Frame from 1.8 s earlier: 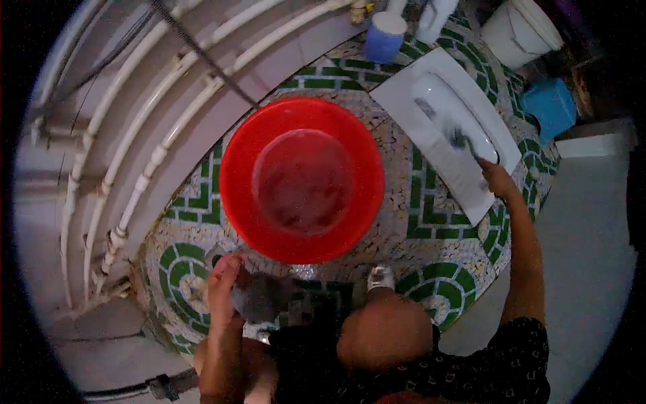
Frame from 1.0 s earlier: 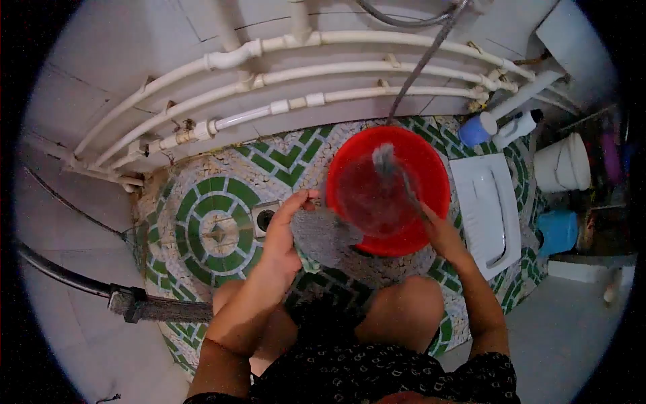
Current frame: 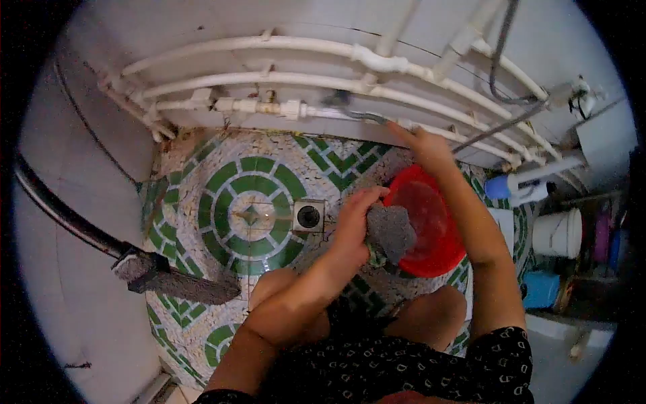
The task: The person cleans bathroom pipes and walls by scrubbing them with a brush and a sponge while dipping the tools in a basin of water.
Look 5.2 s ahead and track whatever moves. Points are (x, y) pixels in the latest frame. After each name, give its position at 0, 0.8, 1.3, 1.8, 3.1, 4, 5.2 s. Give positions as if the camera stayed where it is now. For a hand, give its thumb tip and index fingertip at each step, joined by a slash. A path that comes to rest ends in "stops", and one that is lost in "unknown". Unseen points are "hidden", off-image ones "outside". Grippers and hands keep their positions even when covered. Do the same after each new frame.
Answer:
gray long-handled scrub brush: (371, 117) (293, 106) (289, 105) (299, 105) (378, 110) (370, 110) outside
gray scouring sponge cloth: (390, 231) (371, 235) (356, 228) (354, 242) (359, 261) (353, 267) (371, 256)
left hand: (376, 190)/(383, 191) (350, 186)/(363, 187) (336, 184)/(349, 184) (337, 194)/(353, 195) (343, 213)/(357, 214) (339, 214)/(352, 216) (358, 211)/(367, 212)
right hand: (417, 145)/(392, 126) (335, 131)/(323, 113) (328, 130)/(316, 112) (338, 132)/(328, 113) (402, 152)/(403, 137) (388, 140)/(398, 142) (381, 48)/(379, 46)

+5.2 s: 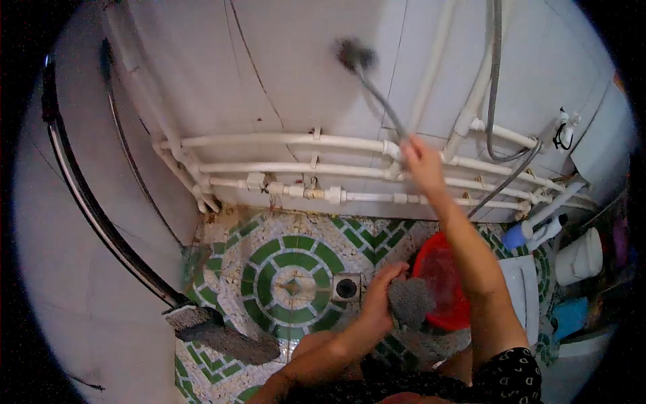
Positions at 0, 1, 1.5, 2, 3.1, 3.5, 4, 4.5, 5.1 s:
gray long-handled scrub brush: (385, 103) (335, 154) (340, 148) (369, 136) (376, 163) (454, 115) (461, 76) (474, 34) (414, 114)
gray scouring sponge cloth: (411, 300) (398, 290) (397, 289) (403, 301) (401, 295) (404, 303) (408, 299) (416, 295) (413, 296)
left hand: (399, 268)/(405, 268) (380, 260)/(389, 259) (379, 262)/(386, 261) (404, 300)/(398, 266) (388, 261)/(393, 263) (392, 267)/(394, 269) (400, 264)/(405, 267) (408, 263)/(412, 266) (400, 262)/(403, 269)
right hand: (405, 146)/(403, 143) (359, 173)/(362, 169) (367, 163)/(371, 163) (389, 172)/(388, 171) (391, 189)/(395, 199) (445, 146)/(434, 152) (458, 113)/(447, 130) (470, 63)/(459, 85) (411, 152)/(406, 163)

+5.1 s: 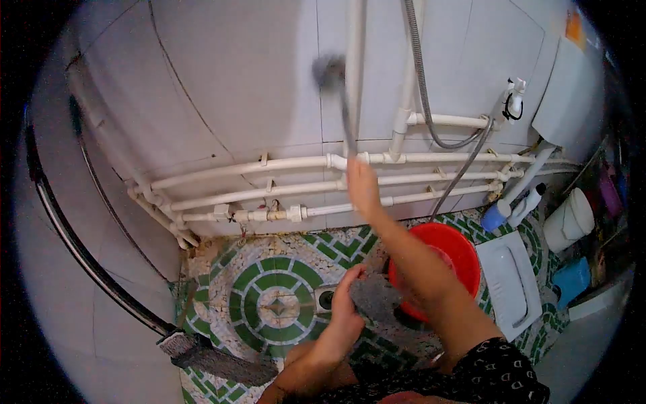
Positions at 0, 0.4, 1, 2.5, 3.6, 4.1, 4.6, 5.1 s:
gray long-handled scrub brush: (347, 123) (345, 139) (290, 143) (453, 267) (391, 177) (395, 179) (445, 172) (468, 170)
gray scouring sponge cloth: (373, 297) (362, 297) (364, 293) (371, 304) (388, 307) (378, 303) (378, 306) (387, 302)
left hand: (353, 267)/(359, 272) (341, 266)/(347, 270) (345, 268)/(353, 267) (354, 271)/(358, 275) (374, 273)/(380, 275) (363, 273)/(370, 273) (365, 273)/(369, 276) (379, 268)/(382, 271)
right hand: (349, 160)/(349, 172) (345, 172)/(344, 176) (311, 179)/(315, 183) (470, 282)/(472, 281) (412, 206)/(407, 216) (412, 204)/(409, 222) (465, 192)/(469, 193) (487, 183)/(491, 182)

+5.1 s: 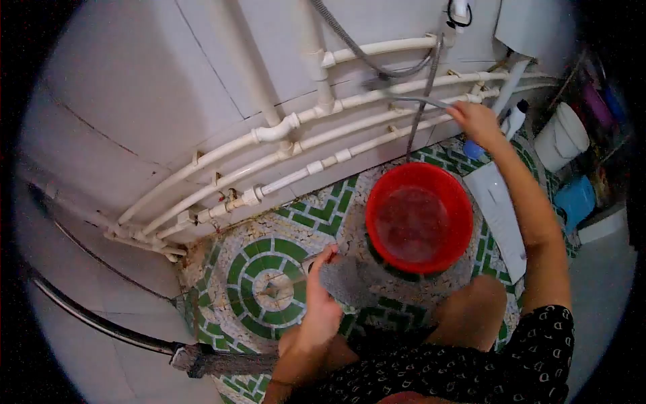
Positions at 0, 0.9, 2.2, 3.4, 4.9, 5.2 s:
gray long-handled scrub brush: (422, 100) (443, 113) (272, 163) (331, 168) (296, 177) (301, 174)
gray scouring sponge cloth: (346, 281) (330, 289) (272, 300) (305, 293) (315, 288) (314, 289)
left hand: (328, 245)/(334, 247) (308, 258)/(316, 258) (239, 276)/(243, 272) (279, 259)/(285, 257) (287, 251)/(295, 255) (284, 253)/(294, 257)
right hand: (450, 110)/(455, 109) (468, 139)/(472, 144) (276, 170)/(261, 187) (333, 186)/(328, 203) (314, 169)/(303, 189) (299, 183)/(289, 202)

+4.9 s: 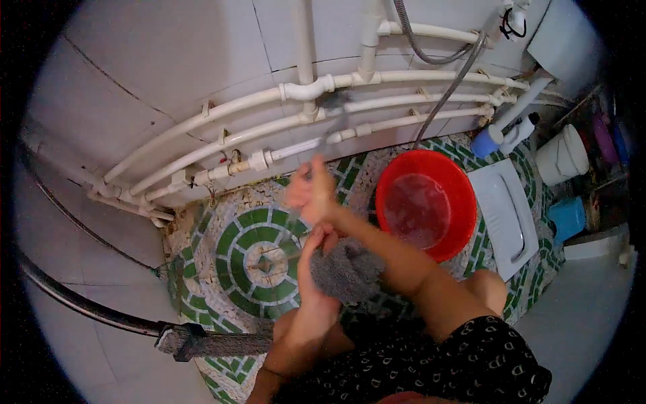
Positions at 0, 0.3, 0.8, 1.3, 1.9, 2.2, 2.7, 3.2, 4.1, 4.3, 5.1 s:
gray long-handled scrub brush: (323, 143) (325, 142) (360, 130) (396, 120) (406, 136) (418, 121) (384, 121) (451, 214) (374, 120) (423, 116) (425, 116)
gray scouring sponge cloth: (346, 270) (347, 270) (347, 281) (338, 290) (344, 292) (353, 284) (363, 269) (366, 263) (369, 269) (358, 268) (360, 267)
left hand: (317, 225)/(326, 230) (314, 227)/(326, 233) (317, 234)/(327, 247) (312, 244)/(324, 252) (316, 249)/(331, 246) (327, 240)/(340, 239) (339, 228)/(350, 229) (343, 229)/(352, 228) (346, 229)/(357, 229) (334, 228)/(344, 228) (341, 229)/(350, 230)
right hand: (343, 138)/(329, 158) (322, 152)/(308, 171) (356, 140)/(343, 154) (390, 127)/(377, 144) (428, 152)/(438, 153) (434, 140)/(437, 144) (398, 135)/(411, 133) (461, 225)/(465, 229) (402, 130)/(409, 125) (437, 129)/(443, 130) (436, 130)/(442, 133)

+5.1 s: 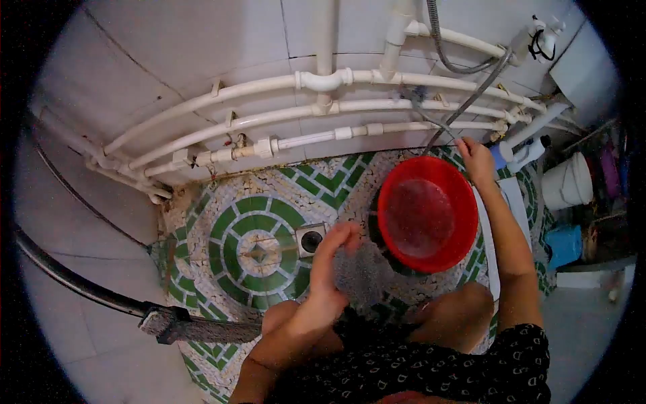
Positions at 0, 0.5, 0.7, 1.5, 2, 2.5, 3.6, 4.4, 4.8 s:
gray long-handled scrub brush: (440, 124) (453, 132) (384, 136) (380, 129) (338, 121) (305, 160) (314, 126) (243, 104) (246, 86)
gray scouring sponge cloth: (358, 273) (351, 270) (369, 273) (377, 267) (373, 269) (336, 270) (330, 276) (341, 278) (337, 278)
left hand: (343, 231)/(352, 233) (334, 227)/(343, 234) (353, 231)/(362, 233) (361, 227)/(370, 230) (355, 230)/(365, 225) (314, 226)/(328, 223) (306, 229)/(320, 229) (319, 233)/(332, 233) (313, 234)/(324, 231)
right hand: (450, 140)/(456, 143) (474, 154)/(477, 157) (412, 146)/(417, 144) (414, 138)/(423, 137) (368, 137)/(374, 136) (336, 165)/(348, 165) (330, 135)/(350, 140) (284, 120)/(292, 112) (273, 95)/(295, 91)

